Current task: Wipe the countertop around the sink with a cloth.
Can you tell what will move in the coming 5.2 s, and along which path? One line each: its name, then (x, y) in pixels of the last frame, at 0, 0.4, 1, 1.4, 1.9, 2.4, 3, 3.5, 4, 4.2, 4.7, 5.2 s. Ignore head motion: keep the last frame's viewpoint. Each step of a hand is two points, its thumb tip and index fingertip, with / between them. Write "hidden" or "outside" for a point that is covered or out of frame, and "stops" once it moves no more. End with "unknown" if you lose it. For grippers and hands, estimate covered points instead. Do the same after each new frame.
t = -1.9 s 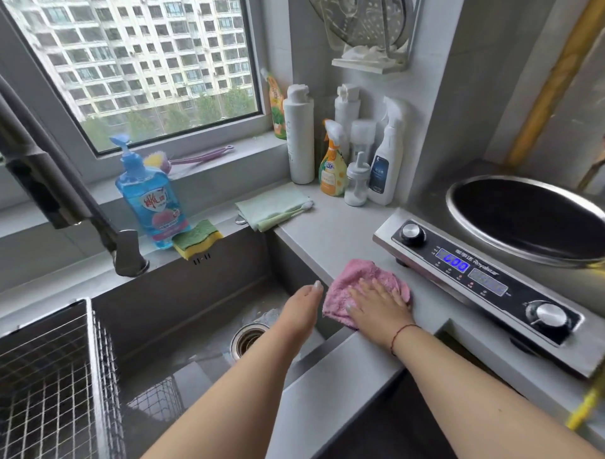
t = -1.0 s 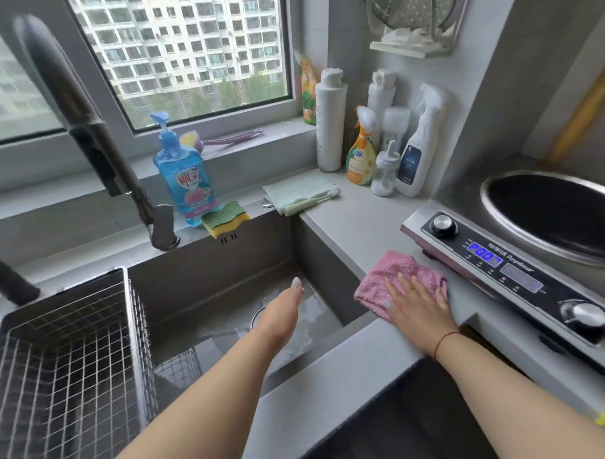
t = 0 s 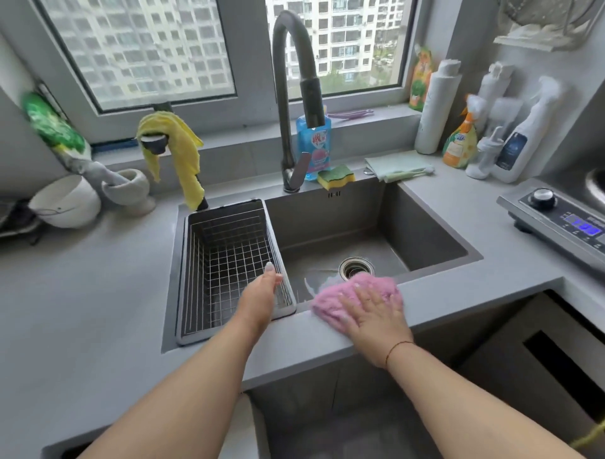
pink cloth: (356, 300) (321, 317) (155, 354) (148, 360) (144, 290) (157, 231) (147, 224) (72, 258) (29, 338) (110, 278) (69, 270) outside
left hand: (270, 265)/(287, 277) (206, 285)/(232, 297) (86, 321)/(128, 328) (68, 324)/(114, 334) (127, 296)/(133, 293) (149, 222)/(148, 229) (136, 220)/(137, 224) (45, 255)/(56, 262) outside outside/(14, 326) outside outside
right hand: (343, 310)/(342, 288) (273, 333)/(309, 307) (112, 402)/(131, 361) (98, 403)/(124, 362) (117, 321)/(121, 294) (143, 259)/(142, 236) (132, 247)/(129, 229) (39, 290)/(40, 271) (3, 375)/(1, 362) (94, 298)/(94, 284) (38, 293)/(46, 275) outside

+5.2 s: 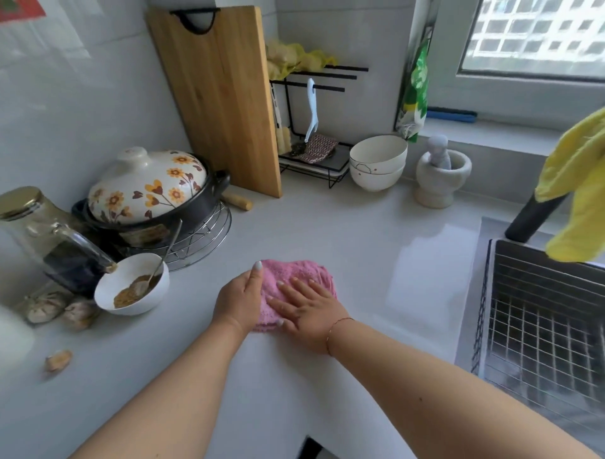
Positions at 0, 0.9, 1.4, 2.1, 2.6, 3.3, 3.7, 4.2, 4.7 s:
pink cloth: (292, 292) (318, 382) outside (539, 401) outside (603, 236) outside outside outside
left hand: (255, 261)/(263, 270) (301, 319)/(310, 338) (388, 355)/(388, 368) (486, 315)/(479, 342) (539, 285)/(532, 265) (527, 281)/(529, 251) (526, 277)/(527, 254) (529, 275)/(526, 262) (522, 272)/(524, 252)
right hand: (278, 316)/(270, 292) (297, 409)/(289, 376) outside (574, 384)/(546, 374) outside (597, 241)/(584, 228) outside (602, 234)/(592, 226) outside

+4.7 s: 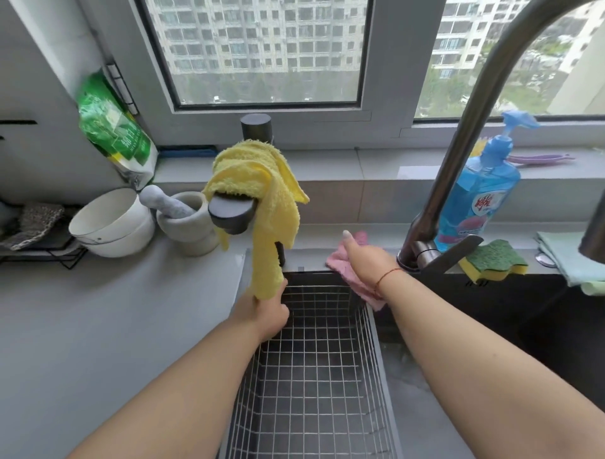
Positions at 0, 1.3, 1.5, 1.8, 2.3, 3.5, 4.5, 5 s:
pink cloth: (353, 269) (158, 455) outside outside outside outside outside outside
left hand: (280, 301)/(284, 276) outside outside outside outside outside outside outside
right hand: (348, 233)/(349, 255) outside outside outside outside outside outside outside

